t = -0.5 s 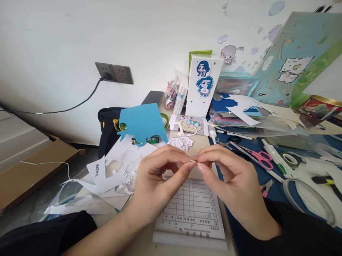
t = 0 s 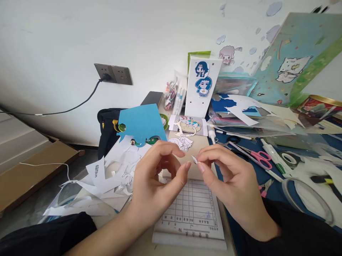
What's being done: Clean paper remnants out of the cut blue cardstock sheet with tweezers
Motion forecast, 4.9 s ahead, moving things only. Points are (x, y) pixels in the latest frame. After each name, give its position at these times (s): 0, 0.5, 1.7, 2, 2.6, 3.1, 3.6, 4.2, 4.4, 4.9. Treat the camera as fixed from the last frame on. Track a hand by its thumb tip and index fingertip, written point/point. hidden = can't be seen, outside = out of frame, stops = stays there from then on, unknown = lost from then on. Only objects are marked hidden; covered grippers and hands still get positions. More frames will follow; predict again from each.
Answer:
tiny white paper cutout: (194, 159) (195, 157) (194, 159) (194, 158) (189, 160) (191, 159) (173, 166) (161, 159) hidden hidden
small square printed paper cutout: hidden hidden hidden hidden hidden (152, 162) (173, 181) (163, 170) (157, 165) hidden
left hand: (188, 166)/(189, 163) (189, 168)/(198, 161) (188, 167)/(195, 165) (188, 164)/(195, 166) (147, 149)/(145, 156) (150, 122)/(179, 132) (157, 137)/(198, 145) (153, 130)/(185, 136) (155, 132)/(177, 137) (177, 157)/(179, 159)
right hand: (201, 165)/(198, 168) (200, 162)/(195, 165) (196, 163)/(193, 167) (196, 164)/(194, 167) (193, 164)/(192, 167) (199, 164)/(193, 167) (181, 176)/(173, 170) (206, 147)/(199, 146) (203, 152)/(199, 154) (189, 174)/(187, 167)

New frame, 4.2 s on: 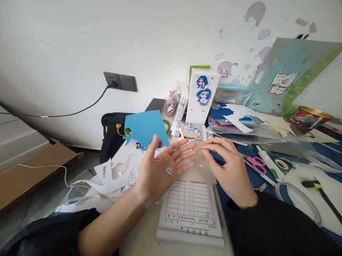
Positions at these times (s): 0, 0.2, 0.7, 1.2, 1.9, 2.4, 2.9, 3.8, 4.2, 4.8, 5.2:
tiny white paper strip: (201, 166) (201, 166) (197, 168) (192, 171) (201, 168) (198, 165) (199, 166) stops
small square printed paper cutout: (169, 170) (164, 165) hidden hidden hidden hidden hidden hidden hidden hidden hidden
left hand: (161, 135)/(189, 141) (163, 136)/(182, 142) (181, 159)/(183, 161) (184, 159)/(190, 159) (199, 169)/(202, 170) (197, 164)/(198, 168) (199, 165)/(200, 168) (202, 164)/(201, 166) (203, 165)/(201, 168) stops
right hand: (206, 151)/(201, 150) (204, 156)/(200, 157) (191, 176)/(189, 170) (196, 173)/(192, 177) (201, 167)/(193, 168) (202, 166)/(196, 167) (201, 169)/(200, 173) (203, 168)/(200, 171) (203, 171)/(199, 173) (203, 171)/(201, 176) (203, 171)/(201, 176)

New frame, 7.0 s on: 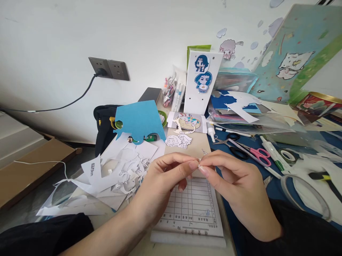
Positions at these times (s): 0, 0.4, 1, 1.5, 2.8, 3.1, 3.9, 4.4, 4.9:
left hand: (200, 162)/(198, 166) (200, 162)/(198, 165) (191, 167)/(199, 165) (191, 171)/(199, 165) stops
right hand: (202, 169)/(198, 173) (204, 169)/(202, 174) (206, 164)/(203, 166) (206, 167)/(200, 170) (206, 166)/(199, 170) stops

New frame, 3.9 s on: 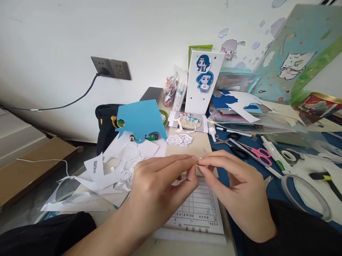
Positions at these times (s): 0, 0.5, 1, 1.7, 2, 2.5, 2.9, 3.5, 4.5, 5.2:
left hand: (193, 168)/(203, 166) (193, 170)/(200, 167) (192, 170)/(198, 170) (195, 171)/(203, 168) (195, 172)/(203, 168) (194, 170)/(203, 168) (193, 171)/(201, 167) (195, 167)/(206, 168) (197, 170)/(209, 172) (196, 172)/(203, 167)

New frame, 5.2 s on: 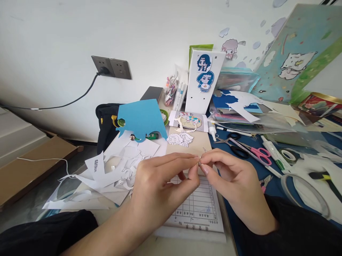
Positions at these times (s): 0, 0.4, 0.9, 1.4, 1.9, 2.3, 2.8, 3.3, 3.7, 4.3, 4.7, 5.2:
tiny white paper cutout: hidden hidden hidden hidden (174, 167) (174, 170) (172, 170) (177, 178) (175, 170) (168, 163) stops
tiny white paper strip: (199, 162) (199, 162) (199, 155) (196, 155) hidden hidden hidden hidden hidden hidden hidden hidden
small square printed paper cutout: hidden hidden hidden hidden (176, 181) (177, 184) (176, 185) (178, 192) (175, 185) (173, 180) (172, 177) (172, 177)
left hand: (196, 170)/(204, 165) (195, 166)/(204, 165) (148, 139)/(148, 143) (152, 139)/(147, 147) (168, 134)/(204, 146) (163, 135)/(204, 148) (160, 135)/(201, 148) (168, 136)/(204, 168) (166, 134)/(207, 153) (151, 130)/(196, 134) (152, 130)/(196, 135) (153, 133)/(196, 138)
right hand: (204, 168)/(201, 168) (204, 167)/(202, 169) (204, 161)/(203, 163) (204, 161)/(201, 163) (199, 166)/(190, 169) (190, 168)/(180, 168) (195, 167)/(185, 161) (192, 168)/(183, 170) (198, 167)/(191, 173) (172, 184)/(170, 179) (181, 187)/(176, 184) (172, 188)/(172, 196)

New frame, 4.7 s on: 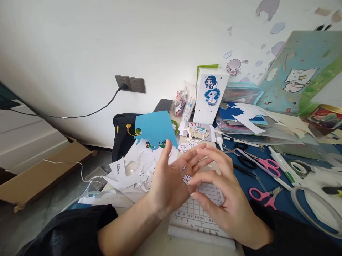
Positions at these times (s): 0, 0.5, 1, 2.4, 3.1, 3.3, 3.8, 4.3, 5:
tiny white paper strip: hidden hidden (185, 199) (210, 164) stops
left hand: (170, 140)/(206, 145) (171, 142)/(206, 147) (175, 142)/(208, 147) (199, 151)/(201, 153) (194, 148)/(199, 155) (194, 148)/(198, 155) (194, 148)/(198, 155) (197, 148)/(200, 156) (198, 150)/(199, 157)
right hand: (195, 188)/(190, 186) (186, 189)/(187, 197) (191, 184)/(189, 167) (216, 163)/(206, 157) (218, 162)/(207, 157) (218, 162)/(208, 157) (220, 160)/(215, 161) (216, 158)/(215, 162) (224, 163)/(216, 164)

